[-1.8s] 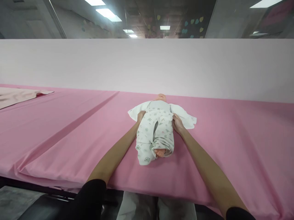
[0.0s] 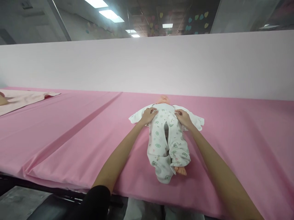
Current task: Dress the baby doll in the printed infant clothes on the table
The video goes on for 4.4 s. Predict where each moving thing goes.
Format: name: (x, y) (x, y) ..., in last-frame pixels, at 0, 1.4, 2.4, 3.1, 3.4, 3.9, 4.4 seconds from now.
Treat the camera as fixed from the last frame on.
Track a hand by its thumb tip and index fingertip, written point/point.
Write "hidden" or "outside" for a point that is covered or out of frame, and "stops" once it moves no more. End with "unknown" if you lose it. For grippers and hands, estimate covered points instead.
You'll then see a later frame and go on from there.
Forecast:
printed baby pants: (167, 142) (170, 133) stops
left hand: (158, 112)/(157, 112) (138, 109)/(138, 111) (160, 102)/(158, 105) (155, 101)/(157, 102) (158, 103)/(158, 103) (164, 102)/(165, 103) (163, 103)/(165, 103)
right hand: (176, 114)/(175, 114) (189, 113)/(188, 113) (165, 105)/(167, 107) (171, 102)/(169, 103) (168, 101)/(167, 101) (167, 101)/(165, 101) (168, 104)/(165, 103)

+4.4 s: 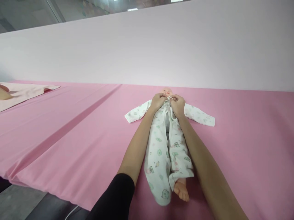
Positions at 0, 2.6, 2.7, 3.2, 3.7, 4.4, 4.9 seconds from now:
right hand: (172, 99)/(169, 98) (170, 111)/(171, 105) (172, 110)/(171, 107) (173, 102)/(172, 103) (173, 102)/(171, 103) (173, 102)/(170, 102) (172, 103)/(171, 105)

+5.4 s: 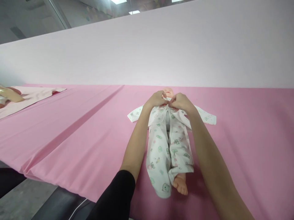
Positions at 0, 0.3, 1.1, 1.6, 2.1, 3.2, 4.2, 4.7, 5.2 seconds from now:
left hand: (169, 103)/(166, 98) (167, 104)/(166, 98) (165, 111)/(167, 106) (166, 111)/(169, 105) (167, 112)/(169, 104) (166, 117)/(169, 107) (165, 121)/(166, 118) (166, 144)/(171, 141) (153, 131)/(157, 127)
right hand: (171, 107)/(170, 107) (170, 107)/(169, 106) (171, 118)/(175, 117) (171, 111)/(171, 110) (171, 115)/(170, 114) (167, 114)/(170, 113) (176, 131)/(173, 127) (176, 134)/(184, 121) (180, 131)/(176, 129)

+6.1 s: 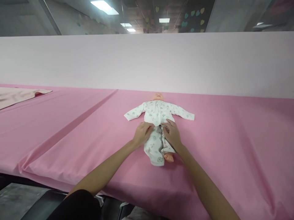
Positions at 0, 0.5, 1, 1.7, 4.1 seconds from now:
left hand: (151, 126)/(153, 127) (133, 121)/(133, 118) (131, 121)/(129, 114) (133, 120)/(134, 120) (178, 206)/(184, 206)

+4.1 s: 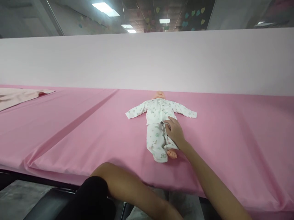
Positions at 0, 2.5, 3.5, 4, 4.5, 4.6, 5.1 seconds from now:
left hand: (182, 202)/(187, 202) (161, 109)/(162, 105) (158, 100)/(159, 100) unknown
right hand: (167, 125)/(163, 123) (163, 103)/(161, 103) (161, 100)/(161, 99) (164, 100)/(164, 101) unknown

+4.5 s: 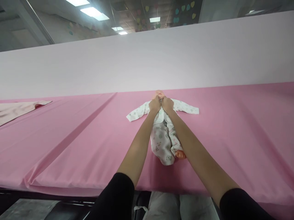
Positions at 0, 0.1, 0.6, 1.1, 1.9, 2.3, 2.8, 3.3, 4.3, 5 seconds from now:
left hand: (160, 99)/(159, 99) (160, 99)/(159, 99) (159, 99)/(158, 100) (158, 99)/(158, 100) (157, 99)/(158, 102) (161, 102)/(162, 103) (162, 103)/(163, 105) (161, 103)/(163, 105) (162, 103)/(163, 106) (163, 113)/(162, 113)

